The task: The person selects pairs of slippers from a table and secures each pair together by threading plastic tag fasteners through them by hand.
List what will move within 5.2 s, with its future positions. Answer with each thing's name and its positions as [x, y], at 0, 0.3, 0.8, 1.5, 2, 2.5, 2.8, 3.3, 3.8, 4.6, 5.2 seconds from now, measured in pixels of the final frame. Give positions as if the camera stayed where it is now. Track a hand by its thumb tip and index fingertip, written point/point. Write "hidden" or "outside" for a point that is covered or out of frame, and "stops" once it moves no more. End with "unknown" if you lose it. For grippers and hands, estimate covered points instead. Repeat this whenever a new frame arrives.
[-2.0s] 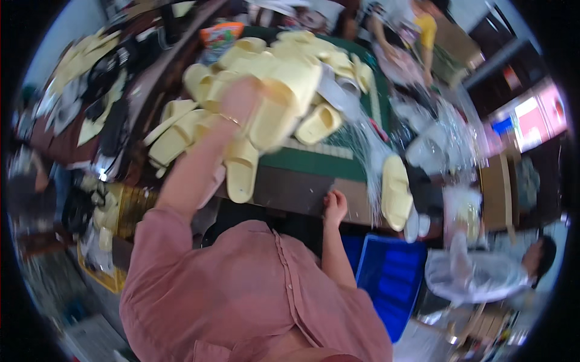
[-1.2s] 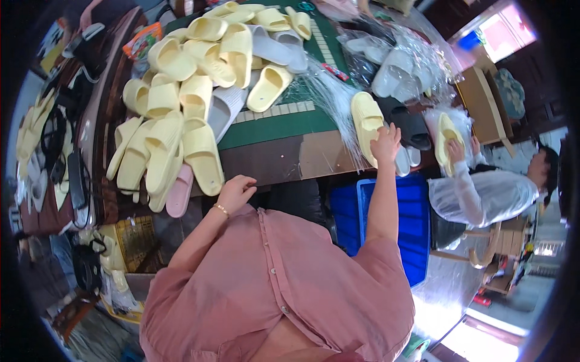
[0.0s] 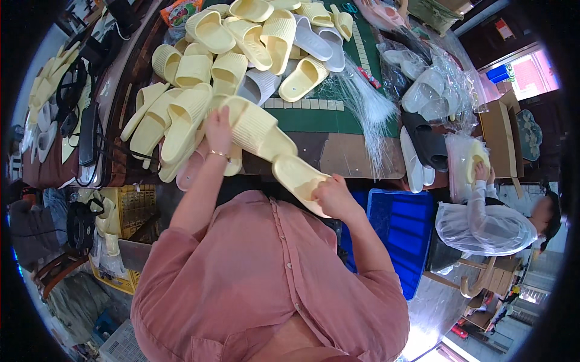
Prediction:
yellow slipper: [254, 129] [264, 147] [273, 157] [277, 161] [276, 154] stops
yellow slipper: [304, 185] [310, 194] [314, 190] [308, 166] [307, 154] stops
clear plastic tag fastener: hidden hidden hidden hidden hidden [325, 155] [304, 172] [306, 149] [289, 145] [294, 112] [284, 126]
left hand: [226, 107]/[230, 113] [254, 104]/[255, 105] [274, 162]/[271, 142] [269, 162]/[266, 143] [264, 156]/[261, 139] [273, 160]/[275, 147] [298, 176]/[305, 168] [290, 149]/[292, 147] [274, 137]/[278, 134] [282, 159]/[277, 148] [289, 149]/[290, 153]
right hand: [324, 203]/[318, 200] [324, 170]/[324, 169] [320, 180]/[327, 164] [318, 161]/[325, 139] [341, 148]/[346, 144] [328, 157]/[329, 158] [308, 185]/[310, 185] [320, 166]/[319, 154] [303, 145]/[300, 144] [304, 98]/[304, 101] [282, 116]/[285, 118]

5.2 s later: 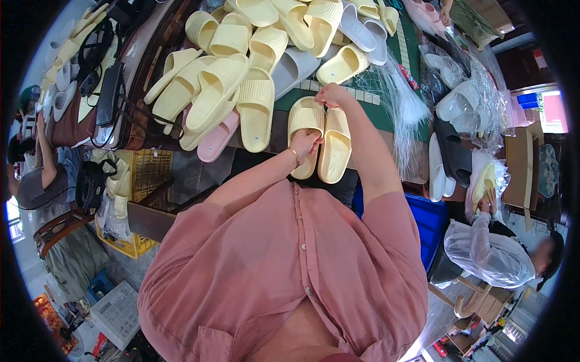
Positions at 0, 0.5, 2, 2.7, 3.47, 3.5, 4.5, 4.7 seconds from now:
clear plastic tag fastener: [318, 110] [317, 110] [337, 119] [319, 144] [320, 143] [320, 143] [317, 149] [317, 148]
left hand: [319, 134]/[320, 138] [319, 132]/[318, 135] [334, 140]/[333, 143] [318, 146]/[314, 150] [314, 142]/[312, 137] stops
right hand: [317, 100]/[319, 102] [315, 102]/[317, 104] [344, 104]/[343, 99] [324, 146]/[324, 144] [330, 146]/[331, 146] [330, 146]/[331, 146] [326, 150]/[327, 148] [326, 150]/[328, 148]

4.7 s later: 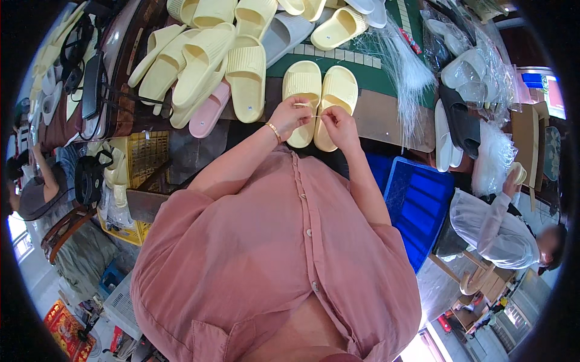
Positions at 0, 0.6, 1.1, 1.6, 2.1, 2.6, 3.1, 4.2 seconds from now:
yellow slipper: [301, 100] [301, 100] [301, 100] [301, 100] [301, 100] [301, 100] [303, 99] outside
yellow slipper: [336, 105] [336, 105] [336, 105] [336, 105] [336, 105] [336, 105] [335, 113] outside
yellow slipper: [517, 173] [517, 173] [517, 173] [517, 173] [517, 173] [517, 173] [517, 173] [429, 108]
left hand: [310, 109]/[307, 101] [310, 113]/[306, 109] [310, 115]/[307, 108] [311, 116]/[308, 109] [309, 114]/[307, 107] [307, 116]/[302, 109] [325, 109]/[312, 111] [305, 145]/[306, 137]
right hand: [324, 117]/[326, 114] [320, 117]/[323, 116] [319, 116]/[322, 115] [319, 116]/[321, 114] [316, 116]/[318, 115] [328, 112]/[330, 103] [357, 125]/[357, 120] [416, 114]/[423, 112]

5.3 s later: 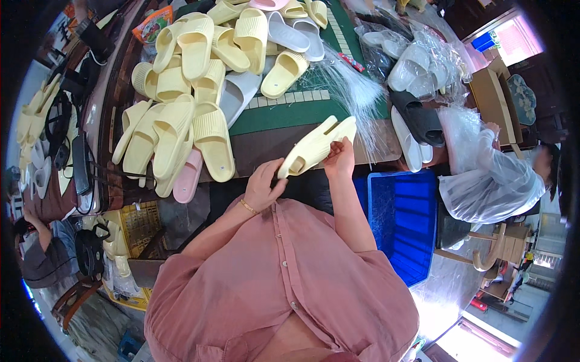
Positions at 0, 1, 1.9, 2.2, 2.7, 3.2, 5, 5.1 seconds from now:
yellow slipper: [310, 147] [274, 154] [268, 149] [268, 148] [268, 146] [268, 143] [271, 145] [265, 147]
yellow slipper: [332, 142] [361, 132] [300, 152] stops
clear plastic tag fastener: hidden hidden hidden [362, 142] [340, 145] [304, 165] [282, 117] [273, 122]
left hand: [283, 179]/[281, 160] [253, 150]/[246, 135] [263, 158]/[252, 135] [259, 158]/[251, 137] [271, 165]/[271, 155] [299, 165]/[299, 167] [276, 151]/[271, 144] [276, 150]/[271, 145]
right hand: [345, 138]/[337, 140] [365, 134]/[361, 141] [325, 141]/[331, 138] [361, 147]/[367, 147] [342, 158]/[343, 163] [305, 174]/[307, 178] [281, 104]/[283, 105] [276, 112]/[278, 113]

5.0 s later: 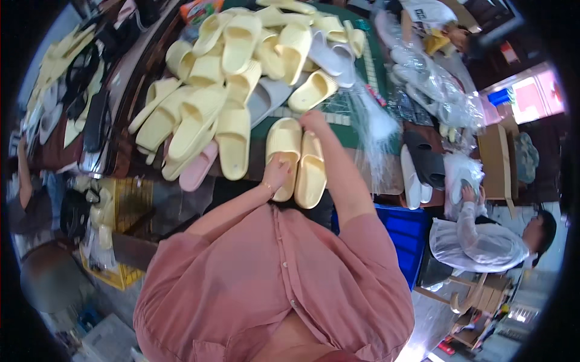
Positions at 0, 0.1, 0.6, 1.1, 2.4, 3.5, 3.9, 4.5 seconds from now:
clear plastic tag fastener: [295, 131] [286, 135] [285, 136] [283, 137] [314, 138] [304, 154] [306, 141] [293, 168]
left hand: [285, 163]/[280, 155] [284, 162]/[280, 157] [283, 156]/[278, 157] [286, 153]/[286, 159] [299, 166]/[294, 168] [304, 163]/[299, 166] [298, 161]/[297, 165] [292, 168]/[291, 173]
right hand: [297, 119]/[298, 120] [290, 126]/[292, 127] [287, 129]/[290, 129] [285, 132]/[286, 130] [333, 120]/[329, 119] [308, 144]/[306, 145] [316, 127]/[316, 122] [296, 170]/[295, 168]

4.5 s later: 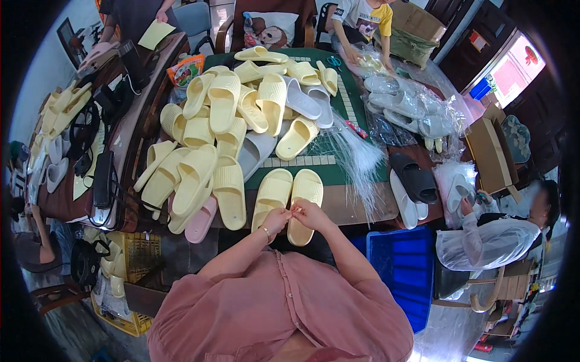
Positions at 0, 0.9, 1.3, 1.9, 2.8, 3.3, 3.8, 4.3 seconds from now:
left hand: [291, 211]/[291, 216] [275, 211]/[277, 216] [282, 207]/[281, 207] stops

